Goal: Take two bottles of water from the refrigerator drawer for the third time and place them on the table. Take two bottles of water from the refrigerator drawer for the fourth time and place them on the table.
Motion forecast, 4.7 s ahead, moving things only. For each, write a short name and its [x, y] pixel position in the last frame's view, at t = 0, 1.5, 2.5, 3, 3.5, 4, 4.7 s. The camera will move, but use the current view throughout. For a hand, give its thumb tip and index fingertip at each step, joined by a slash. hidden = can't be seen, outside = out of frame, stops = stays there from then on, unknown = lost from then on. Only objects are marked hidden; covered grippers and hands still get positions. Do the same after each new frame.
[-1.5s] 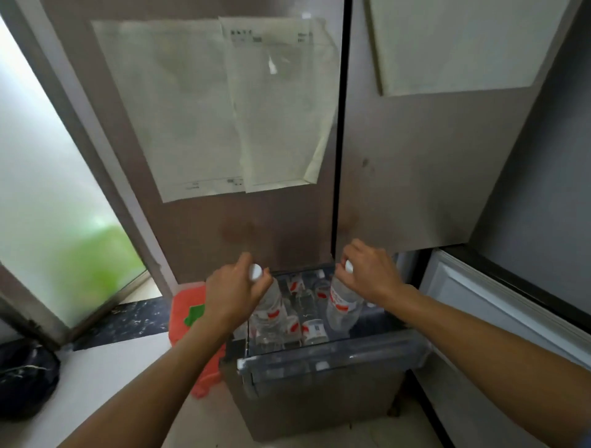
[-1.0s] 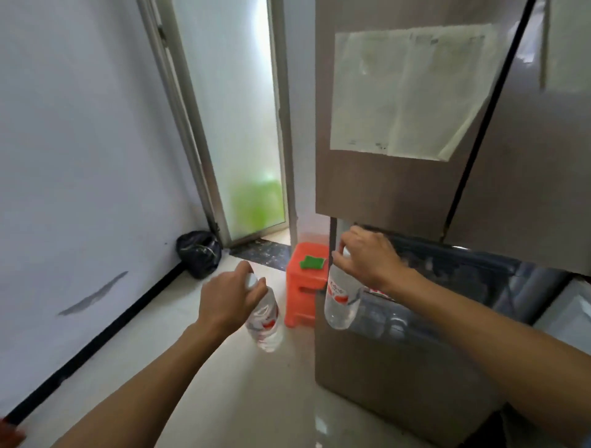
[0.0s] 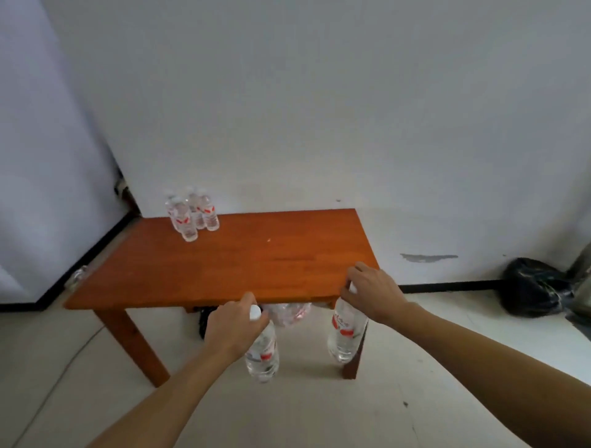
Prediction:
clear water bottle with red label: [261, 349] [190, 193] [188, 194] hidden hidden hidden hidden
clear water bottle with red label: [347, 328] [206, 181] [205, 186] hidden hidden hidden hidden
left hand: [267, 307]/[253, 311] [199, 192]/[199, 190] [251, 200]/[250, 200] [352, 277]/[350, 272] outside/[590, 407] outside unknown
right hand: [337, 284]/[347, 285] [215, 187]/[219, 188] [270, 201]/[276, 197] [386, 297]/[404, 293] outside unknown

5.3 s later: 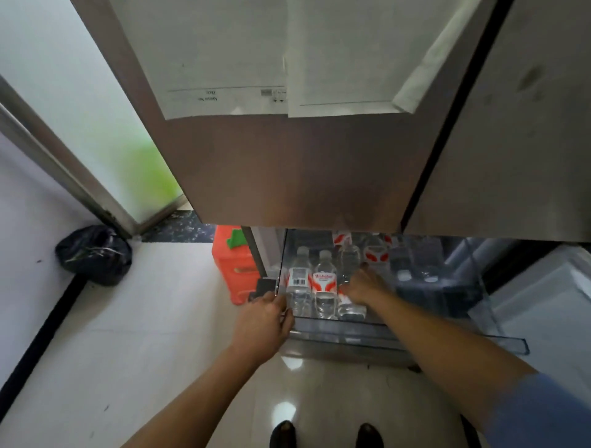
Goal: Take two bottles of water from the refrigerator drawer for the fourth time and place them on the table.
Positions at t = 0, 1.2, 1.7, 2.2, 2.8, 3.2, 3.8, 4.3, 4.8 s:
clear water bottle with red label: [350, 286] [322, 282] [283, 292] [283, 296] [290, 313] [232, 375] hidden hidden hidden
clear water bottle with red label: [324, 285] [324, 285] [325, 287] [354, 294] [376, 304] [366, 324] outside hidden hidden
left hand: [290, 314]/[282, 315] [316, 251]/[299, 242] [277, 280]/[264, 271] [294, 279]/[280, 272] [301, 274]/[282, 265] [233, 291]/[201, 291] outside unknown
right hand: [335, 288]/[350, 282] [355, 258]/[358, 271] [311, 265]/[327, 268] [351, 266]/[361, 270] [380, 279]/[392, 279] [358, 270]/[369, 262] outside unknown

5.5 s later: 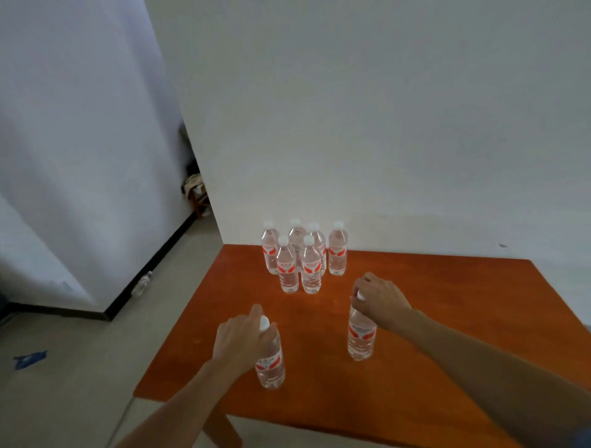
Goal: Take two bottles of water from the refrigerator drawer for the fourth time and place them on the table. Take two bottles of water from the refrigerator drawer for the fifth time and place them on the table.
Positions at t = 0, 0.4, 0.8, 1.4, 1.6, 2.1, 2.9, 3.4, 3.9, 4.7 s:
clear water bottle with red label: [269, 356] [254, 251] [266, 234] [235, 225] [235, 225] hidden hidden hidden hidden hidden
clear water bottle with red label: [362, 328] [338, 270] [328, 254] [318, 250] [318, 250] hidden hidden hidden hidden hidden
left hand: [277, 318]/[264, 314] [266, 250]/[257, 248] [270, 240]/[263, 239] [273, 228]/[271, 222] [301, 238]/[305, 233] outside unknown
right hand: [349, 294]/[354, 291] [336, 247]/[340, 246] [325, 237]/[328, 238] [332, 255]/[340, 243] [352, 277]/[362, 270] outside unknown

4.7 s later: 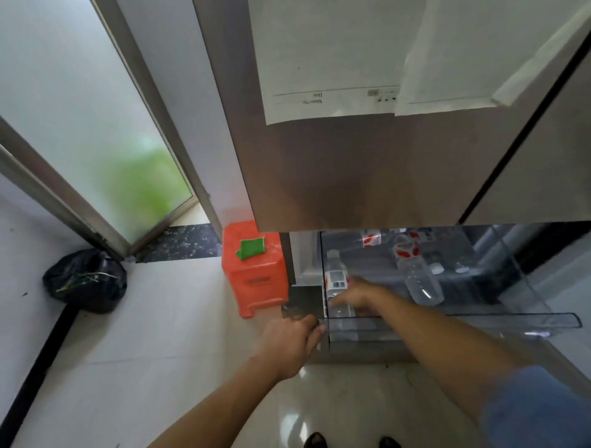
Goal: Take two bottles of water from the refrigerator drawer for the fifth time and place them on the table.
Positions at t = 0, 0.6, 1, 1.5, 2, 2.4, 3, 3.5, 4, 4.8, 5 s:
clear water bottle with red label: [338, 288] [341, 283] [359, 281] [367, 278] [412, 285] [393, 297] [385, 302] [380, 297] [399, 294] hidden hidden
clear water bottle with red label: [416, 270] [416, 270] [416, 270] [416, 270] [420, 262] [417, 265] [421, 277] [430, 285] [492, 288] outside hidden
left hand: [325, 326]/[313, 334] [323, 323]/[315, 333] [330, 335]/[317, 342] [345, 276]/[330, 271] [382, 259]/[364, 266] [371, 271]/[354, 273] [365, 277]/[349, 275] [364, 267]/[349, 266] [390, 255]/[369, 250] unknown
right hand: [329, 305]/[333, 296] [329, 310]/[338, 299] [366, 301]/[359, 268] [384, 301]/[369, 261] [416, 285]/[409, 265] [415, 295]/[418, 276] [406, 271]/[408, 268] [414, 295]/[411, 270] [468, 264]/[476, 261] outside unknown

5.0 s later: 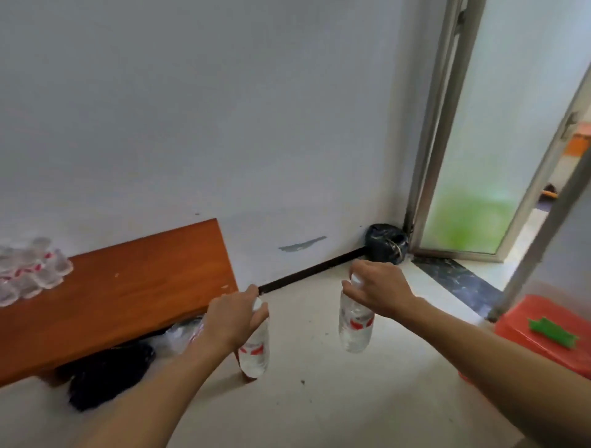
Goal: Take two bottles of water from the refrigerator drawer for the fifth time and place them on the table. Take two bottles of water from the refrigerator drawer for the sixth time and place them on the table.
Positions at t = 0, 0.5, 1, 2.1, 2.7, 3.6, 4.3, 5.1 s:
clear water bottle with red label: [254, 344] [137, 317] [56, 316] [44, 253] [12, 249] hidden hidden hidden
clear water bottle with red label: [356, 318] [201, 262] [116, 259] [56, 234] [32, 239] hidden hidden hidden
left hand: [270, 297]/[256, 296] [131, 287]/[118, 295] [47, 284]/[37, 293] [43, 239]/[41, 239] [25, 230]/[30, 229] [163, 331]/[178, 326] [426, 392]/[427, 385] outside
right hand: [340, 280]/[351, 275] [187, 250]/[199, 248] [104, 250]/[117, 247] [62, 236]/[70, 231] [69, 242]/[77, 230] [190, 397]/[217, 386] outside outside

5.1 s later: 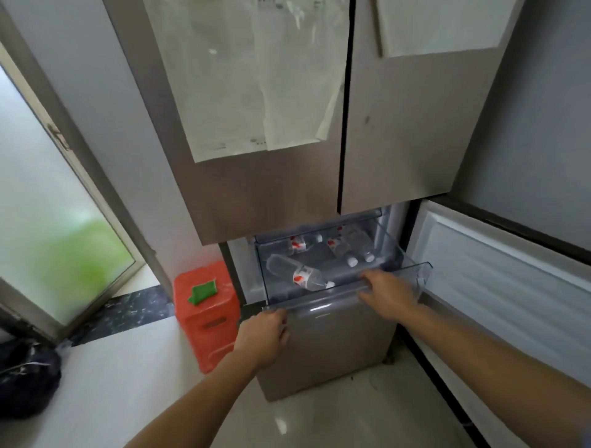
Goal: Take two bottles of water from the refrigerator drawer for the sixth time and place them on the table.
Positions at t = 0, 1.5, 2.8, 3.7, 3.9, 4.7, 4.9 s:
clear water bottle with red label: [298, 273] [309, 264] [297, 279] [295, 278] [294, 278] [277, 296] [222, 438]
clear water bottle with red label: [359, 242] hidden [362, 258] [358, 266] [358, 265] [355, 259] [328, 325]
left hand: [288, 325]/[283, 323] [319, 259]/[304, 253] [292, 254]/[280, 255] [293, 255]/[281, 258] [293, 255]/[280, 257] [272, 267]/[249, 278] [210, 386]/[188, 414]
right hand: [358, 292]/[359, 276] [304, 249]/[306, 268] [373, 284]/[367, 259] [342, 268]/[341, 254] [340, 265]/[342, 253] [337, 244]/[344, 240] [298, 303]/[306, 293]

